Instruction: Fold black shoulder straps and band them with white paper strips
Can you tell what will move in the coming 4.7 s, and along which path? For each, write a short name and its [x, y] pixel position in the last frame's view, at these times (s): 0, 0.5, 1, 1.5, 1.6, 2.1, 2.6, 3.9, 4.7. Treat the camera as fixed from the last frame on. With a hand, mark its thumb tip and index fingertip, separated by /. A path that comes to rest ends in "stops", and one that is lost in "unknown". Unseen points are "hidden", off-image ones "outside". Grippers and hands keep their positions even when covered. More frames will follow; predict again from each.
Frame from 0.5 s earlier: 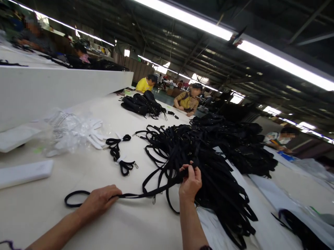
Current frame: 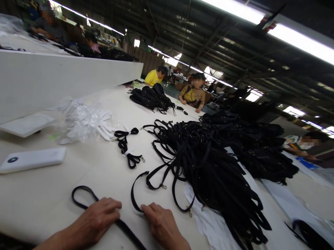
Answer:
black shoulder strap with metal clasps: [124, 226] [125, 218] [126, 210] [127, 210] [128, 209] [128, 209] [129, 211] [128, 209] [127, 204]
left hand: [111, 215]/[118, 219] [116, 214]/[119, 219] [118, 207]/[121, 213] [119, 206]/[129, 201] [120, 206]/[128, 204] [120, 207]/[126, 203] [121, 208]/[126, 205] [120, 207]/[127, 205] [120, 198]/[126, 198]
right hand: [150, 216]/[141, 209] [148, 217]/[139, 210] [148, 216]/[138, 210] [155, 209]/[151, 201] [153, 216]/[154, 201] outside/[151, 237] [165, 240]/[160, 231] [144, 225]/[146, 205] [154, 209]/[149, 202]

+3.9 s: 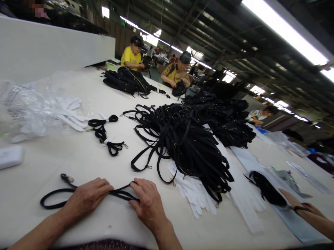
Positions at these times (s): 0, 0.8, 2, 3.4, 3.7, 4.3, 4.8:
black shoulder strap with metal clasps: [115, 192] [113, 187] [114, 187] [116, 174] [118, 174] [114, 182] [115, 186]
left hand: [107, 192]/[114, 189] [105, 184]/[111, 183] [140, 211]/[152, 204] [113, 193]/[114, 197] [116, 194]/[115, 191] [87, 184]/[88, 186] [73, 174]/[79, 161]
right hand: [133, 201]/[132, 184] [141, 186]/[136, 182] [149, 172]/[148, 169] [151, 171]/[148, 169] [151, 173]/[147, 168] [142, 190]/[135, 189] [142, 195]/[136, 193]

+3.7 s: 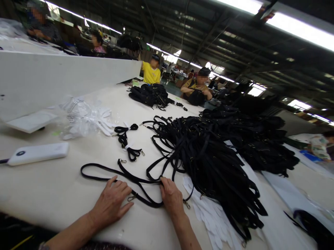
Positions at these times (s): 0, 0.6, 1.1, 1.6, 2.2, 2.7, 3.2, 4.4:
black shoulder strap with metal clasps: [133, 179] [129, 186] [131, 191] [132, 191] [127, 193] [130, 190] [131, 190] [115, 188]
left hand: [131, 199]/[130, 196] [108, 184]/[108, 186] [98, 172]/[104, 162] [117, 178]/[121, 180] [109, 191]/[115, 186] [121, 187]/[125, 186] [121, 185]/[126, 185] [107, 201]/[115, 182]
right hand: [164, 185]/[161, 179] [154, 201]/[148, 198] [154, 206]/[149, 203] [159, 209]/[155, 208] [159, 204]/[158, 203] [159, 206]/[154, 197] [152, 189]/[143, 188] [124, 189]/[127, 187]

